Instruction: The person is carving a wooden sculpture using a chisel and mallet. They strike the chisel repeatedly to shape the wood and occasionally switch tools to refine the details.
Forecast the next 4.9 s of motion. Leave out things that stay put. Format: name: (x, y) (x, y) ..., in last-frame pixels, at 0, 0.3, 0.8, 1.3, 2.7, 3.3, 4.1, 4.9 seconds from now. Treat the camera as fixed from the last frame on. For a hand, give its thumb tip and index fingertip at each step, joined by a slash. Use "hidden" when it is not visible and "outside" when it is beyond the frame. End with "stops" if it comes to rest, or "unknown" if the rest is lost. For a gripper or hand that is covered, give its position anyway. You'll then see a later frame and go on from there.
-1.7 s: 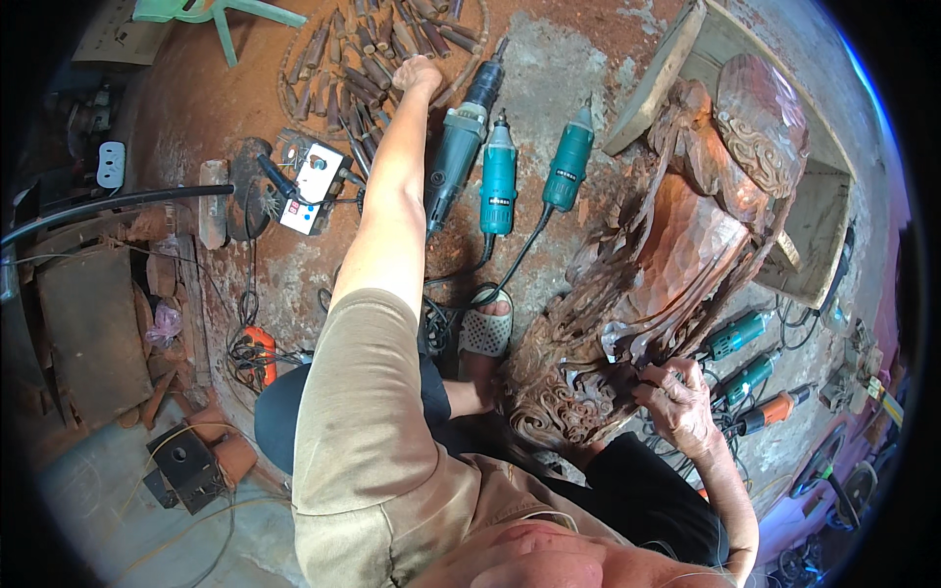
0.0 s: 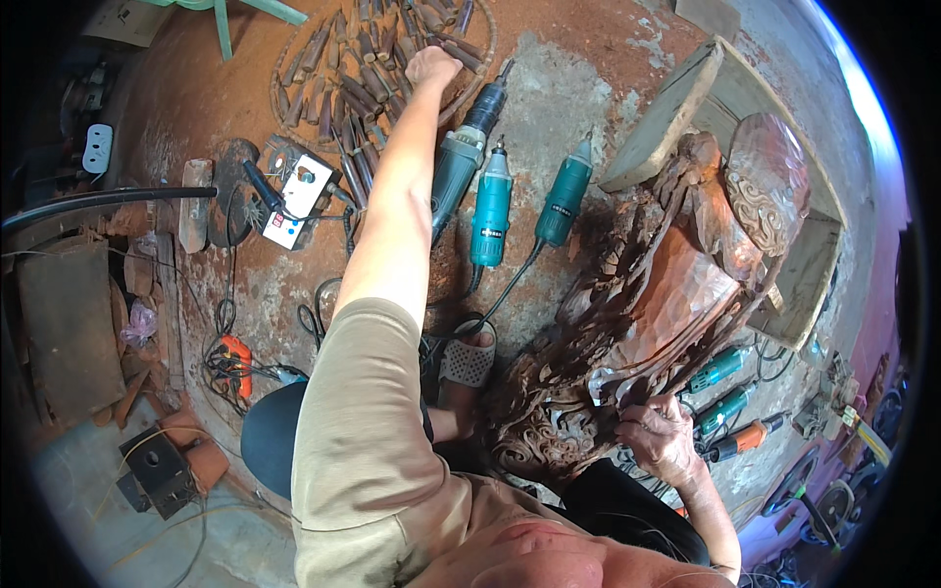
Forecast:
reddish-brown-handled chisel: hidden hidden hidden hidden (399, 74) (427, 88) stops
left hand: (460, 63)/(441, 62) (452, 71)/(434, 78) (398, 61)/(393, 46) (376, 78)/(368, 80) (401, 100)/(386, 98) (387, 76)/(381, 55) (385, 88)/(373, 95) (388, 103)/(380, 101)

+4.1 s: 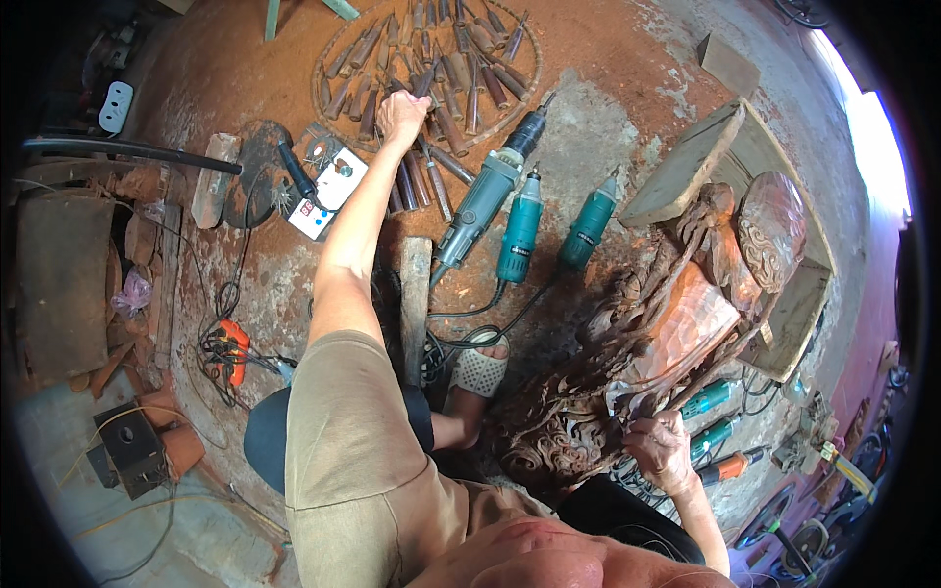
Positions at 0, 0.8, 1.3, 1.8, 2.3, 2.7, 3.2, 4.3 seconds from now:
dark-handled carving chisel: (421, 88) (428, 86) (465, 76) (608, 268) (658, 400) (659, 377) (641, 374) (648, 382)
wooden club mallet: (413, 304) (413, 304) (413, 304) (413, 304) (413, 304) (414, 277) (402, 281) (656, 566)
left hand: (429, 100)/(414, 105) (427, 115)/(419, 112) (422, 104)/(423, 93) (578, 231)/(579, 208) (559, 291)/(582, 254) (393, 278)/(377, 254) (399, 295)/(383, 269) (578, 464)/(664, 389)
right hand: (631, 451)/(628, 442) (630, 451)/(627, 442) (646, 437)/(644, 434) (683, 410)/(684, 370) (644, 431)/(640, 395) (646, 385)/(647, 356) (625, 391)/(630, 357) (623, 400)/(642, 361)

